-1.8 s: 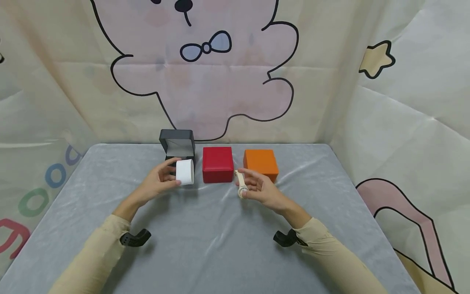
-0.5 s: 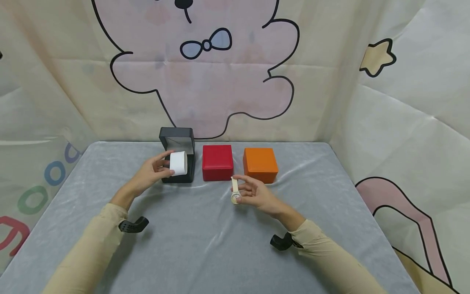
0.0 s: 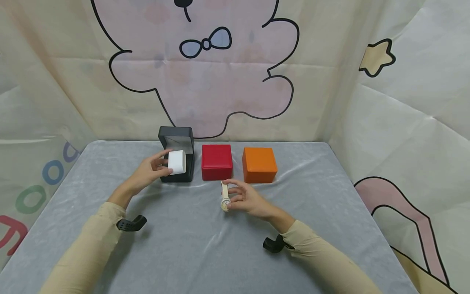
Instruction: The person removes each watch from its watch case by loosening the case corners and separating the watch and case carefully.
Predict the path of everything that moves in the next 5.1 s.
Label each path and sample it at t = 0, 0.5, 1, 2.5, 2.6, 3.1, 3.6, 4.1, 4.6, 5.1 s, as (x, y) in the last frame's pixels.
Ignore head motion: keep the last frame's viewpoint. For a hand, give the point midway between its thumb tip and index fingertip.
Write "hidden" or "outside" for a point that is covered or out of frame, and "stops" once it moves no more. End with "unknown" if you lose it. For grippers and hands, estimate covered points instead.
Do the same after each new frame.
cream strap watch with round face: (225, 198) (214, 202) (204, 205) (189, 209) stops
right hand: (227, 195) (216, 199) (206, 203) (190, 208) (190, 207) (192, 211) (192, 208) (195, 205) (199, 203) (202, 203)

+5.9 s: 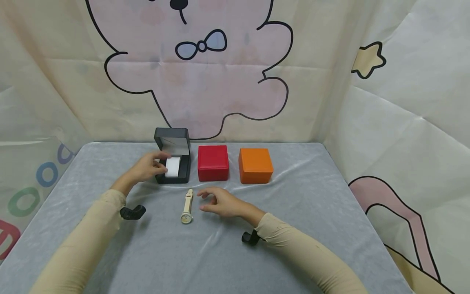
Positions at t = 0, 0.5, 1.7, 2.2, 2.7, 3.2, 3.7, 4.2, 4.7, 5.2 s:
left hand: (171, 164) (171, 164) (166, 161) (178, 165) (192, 165) (203, 159) (207, 157) stops
right hand: (200, 204) (202, 203) (216, 193) (225, 187) (228, 175) (227, 164) (227, 167) stops

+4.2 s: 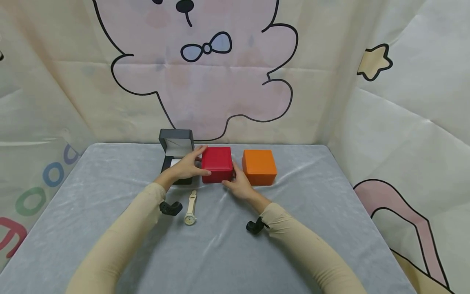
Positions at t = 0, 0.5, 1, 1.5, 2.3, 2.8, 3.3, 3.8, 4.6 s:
left hand: (212, 158) (212, 160) (212, 160) (212, 157) (212, 150) (212, 142) (211, 138) (207, 137) (204, 149)

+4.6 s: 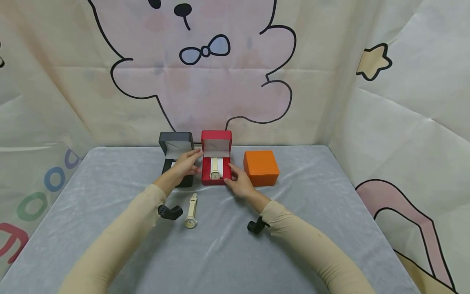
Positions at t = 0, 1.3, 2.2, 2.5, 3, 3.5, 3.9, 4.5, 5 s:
cream strap watch with square face: (214, 171) (215, 170) (215, 168) (215, 168) (217, 165) (217, 167) (213, 167) (211, 175) (210, 180)
white watch cushion: (219, 168) (218, 167) (218, 165) (218, 165) (219, 161) (219, 162) (215, 164) (214, 172) (212, 175)
left hand: (203, 151) (215, 166) (218, 166) (218, 165) (219, 161) (219, 159) (215, 159) (214, 167) (212, 170)

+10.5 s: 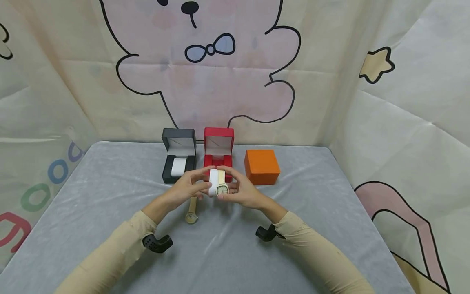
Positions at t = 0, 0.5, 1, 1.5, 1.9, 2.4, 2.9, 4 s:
cream strap watch with square face: (222, 185) (221, 186) (221, 185) (224, 185) (225, 184) (227, 185) (230, 177) (233, 178)
left hand: (216, 176) (215, 176) (214, 177) (210, 178) (210, 176) (210, 177) (207, 173) (207, 171)
right hand: (220, 183) (219, 183) (219, 183) (220, 183) (221, 180) (223, 179) (231, 174) (234, 179)

